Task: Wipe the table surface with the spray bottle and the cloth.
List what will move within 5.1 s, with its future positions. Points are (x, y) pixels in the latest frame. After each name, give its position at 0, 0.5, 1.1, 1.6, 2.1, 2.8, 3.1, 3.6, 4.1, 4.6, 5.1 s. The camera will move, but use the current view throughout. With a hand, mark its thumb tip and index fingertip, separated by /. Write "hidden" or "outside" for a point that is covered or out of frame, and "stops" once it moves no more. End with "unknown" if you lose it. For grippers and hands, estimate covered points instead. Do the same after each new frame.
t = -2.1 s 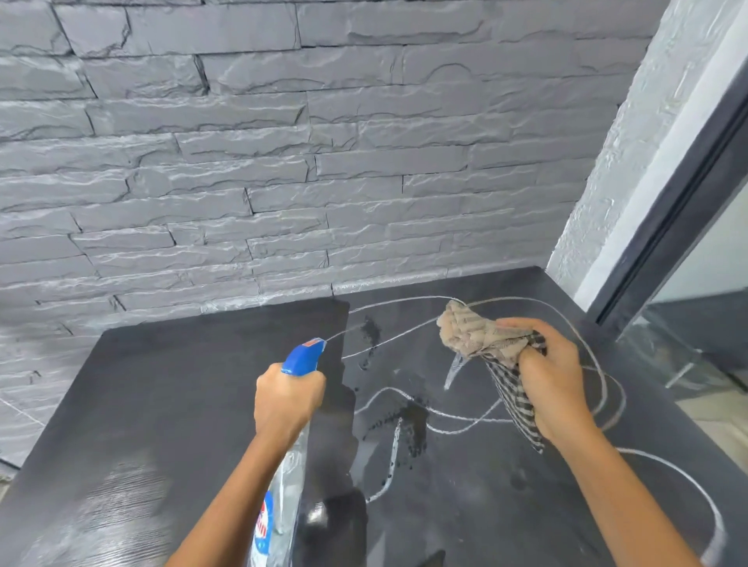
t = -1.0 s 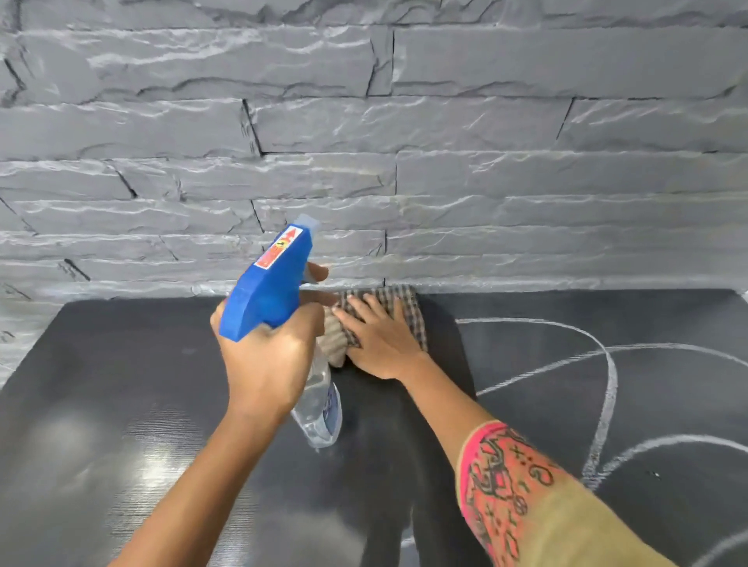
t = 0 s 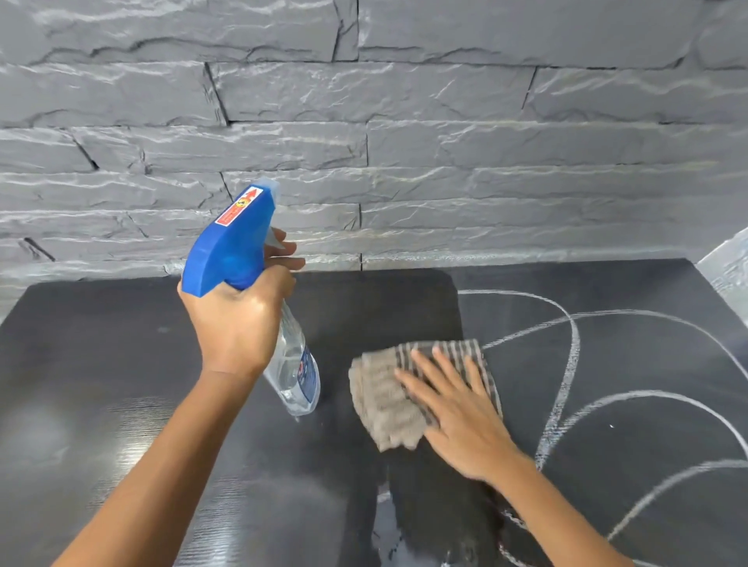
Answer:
clear spray bottle with blue trigger head: (284, 337) (286, 336) (286, 337) (286, 348) (220, 546) outside outside outside hidden hidden hidden
beige checkered cloth: (418, 389) (411, 364) (385, 299) (432, 310) (429, 477) (450, 453) (369, 436) (427, 482) outside outside outside
left hand: (278, 271)/(282, 245) (278, 271)/(282, 247) (278, 271)/(284, 242) (279, 271)/(285, 246) (227, 447)/(236, 430) outside outside unknown
right hand: (424, 412)/(397, 361) (407, 398)/(384, 349) (361, 317)/(358, 282) (414, 331)/(406, 296) (426, 527)/(387, 467) (443, 476)/(418, 425) (345, 468)/(332, 415) (389, 517)/(387, 453) outside outside outside

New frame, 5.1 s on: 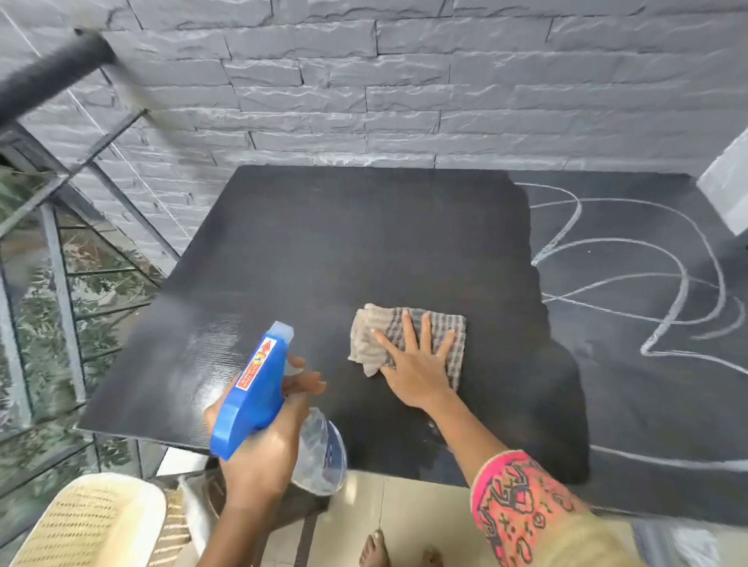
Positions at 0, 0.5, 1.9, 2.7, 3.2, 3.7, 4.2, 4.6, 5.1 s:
clear spray bottle with blue trigger head: (310, 427) (312, 400) (268, 423) (346, 498) outside outside (558, 502) (543, 345) (534, 259)
beige checkered cloth: (407, 344) (494, 374) (368, 373) (437, 451) (719, 563) outside outside outside (728, 238)
left hand: (302, 381)/(305, 368) (298, 354)/(303, 332) (269, 365)/(281, 334) (356, 442)/(378, 424) outside outside (593, 409)/(590, 401) (582, 275)/(566, 273) (558, 199)/(556, 207)
right hand: (384, 360)/(379, 327) (468, 397)/(464, 351) (338, 401)/(332, 360) (448, 480)/(409, 434) outside/(740, 541) outside outside outside outside/(738, 215)

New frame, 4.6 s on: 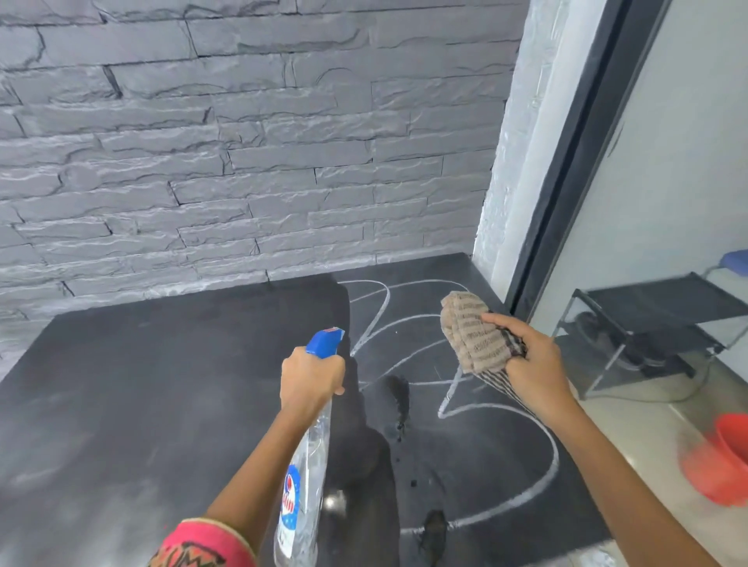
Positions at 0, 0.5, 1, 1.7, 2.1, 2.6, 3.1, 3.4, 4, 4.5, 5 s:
clear spray bottle with blue trigger head: (313, 444) (309, 362) (311, 282) (306, 273) (306, 269) (307, 269) (306, 268) (308, 268) (307, 277) (267, 333) (284, 360)
beige checkered cloth: (479, 340) (447, 311) (367, 339) (339, 303) (348, 279) (345, 282) (375, 296) (357, 283) (362, 305) (371, 321) (397, 361)
left hand: (329, 373)/(331, 369) (320, 307)/(322, 313) (315, 251)/(316, 245) (301, 254)/(305, 242) (301, 254)/(306, 241) (301, 255)/(305, 245) (300, 253)/(304, 242) (301, 253)/(306, 239) (304, 251)/(306, 239) (268, 317)/(272, 297) (281, 344)/(289, 320)
right hand: (508, 359)/(479, 316) (472, 329)/(445, 294) (372, 345)/(352, 322) (333, 319)/(313, 304) (335, 290)/(324, 276) (328, 288)/(323, 273) (369, 311)/(355, 288) (342, 296)/(335, 278) (346, 320)/(338, 299) (350, 334)/(347, 310) (394, 382)/(372, 351)

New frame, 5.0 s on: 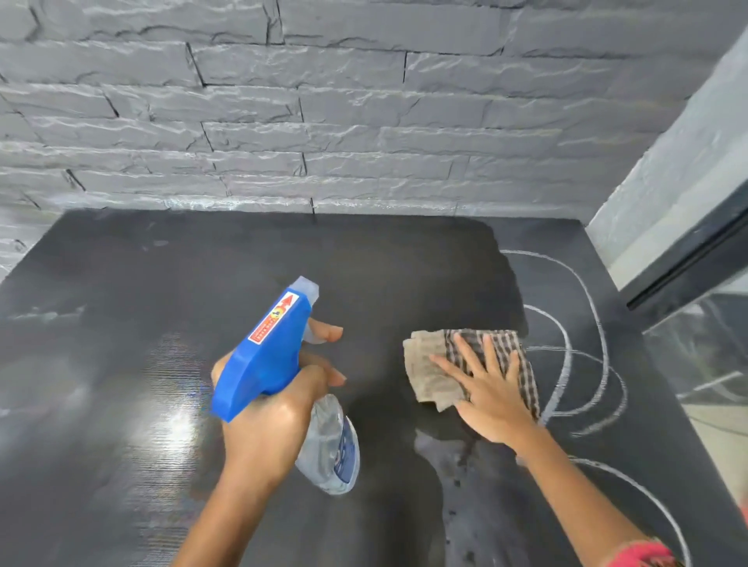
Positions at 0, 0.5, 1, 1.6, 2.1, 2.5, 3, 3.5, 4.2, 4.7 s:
clear spray bottle with blue trigger head: (323, 415) (350, 435) (362, 445) outside outside outside outside outside outside outside
beige checkered cloth: (467, 369) (482, 459) (444, 476) (371, 450) (479, 454) outside outside outside outside outside
left hand: (320, 376)/(340, 342) (337, 398)/(361, 367) (351, 398)/(377, 368) (260, 548)/(280, 503) outside outside outside outside outside outside
right hand: (458, 393)/(436, 348) (479, 510)/(439, 450) (429, 534)/(395, 475) (344, 494)/(320, 446) (432, 471)/(432, 417) outside outside outside/(417, 537) outside outside

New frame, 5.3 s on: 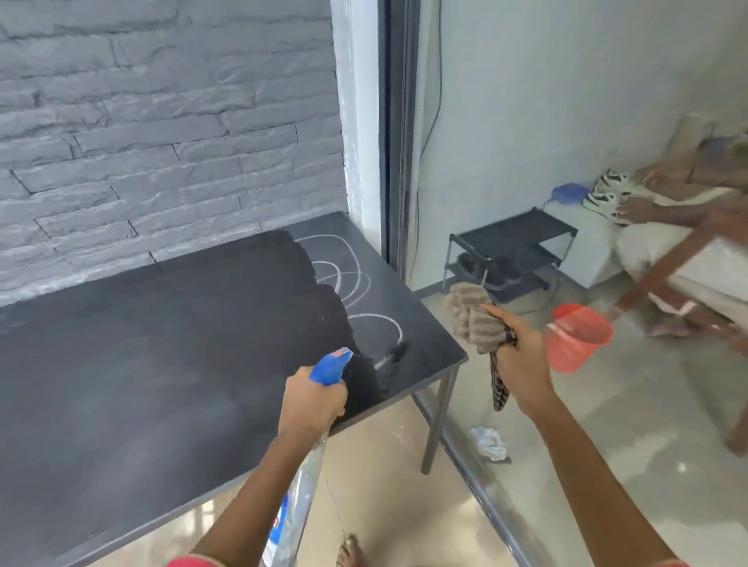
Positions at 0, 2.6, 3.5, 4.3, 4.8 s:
clear spray bottle with blue trigger head: (309, 470) (258, 219) (256, 208) (254, 208) (256, 214)
beige checkered cloth: (480, 324) (295, 234) (331, 220) (329, 216) (287, 234)
left hand: (334, 388)/(331, 395) (256, 204)/(254, 197) (250, 200)/(254, 186) (249, 199)/(252, 184) (251, 197)/(252, 196)
right hand: (497, 348)/(479, 306) (282, 245)/(273, 231) (331, 226)/(327, 213) (330, 218)/(330, 212) (278, 246)/(267, 233)

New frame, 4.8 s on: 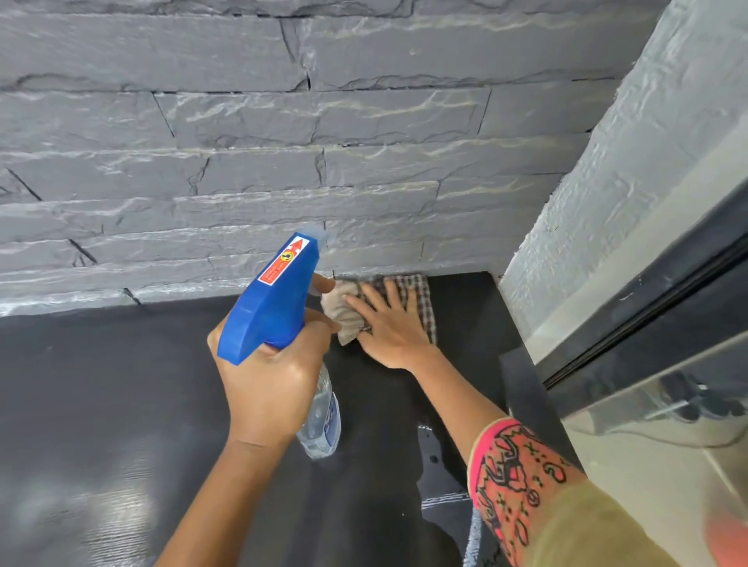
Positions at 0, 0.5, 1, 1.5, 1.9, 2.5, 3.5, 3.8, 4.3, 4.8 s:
clear spray bottle with blue trigger head: (319, 392) (319, 395) (318, 406) (279, 434) outside outside outside hidden hidden hidden
beige checkered cloth: (380, 307) (473, 340) (488, 363) (483, 457) (334, 433) (477, 477) outside outside outside outside
left hand: (318, 326)/(322, 315) (330, 318)/(339, 302) (323, 317)/(332, 294) (272, 366)/(281, 351) (159, 552)/(169, 510) outside outside outside unknown
right hand: (356, 329)/(344, 293) (447, 363)/(443, 319) (460, 376)/(456, 332) (464, 486)/(445, 421) (284, 483)/(276, 428) (437, 509)/(429, 448) outside/(486, 545) outside/(297, 559) outside outside

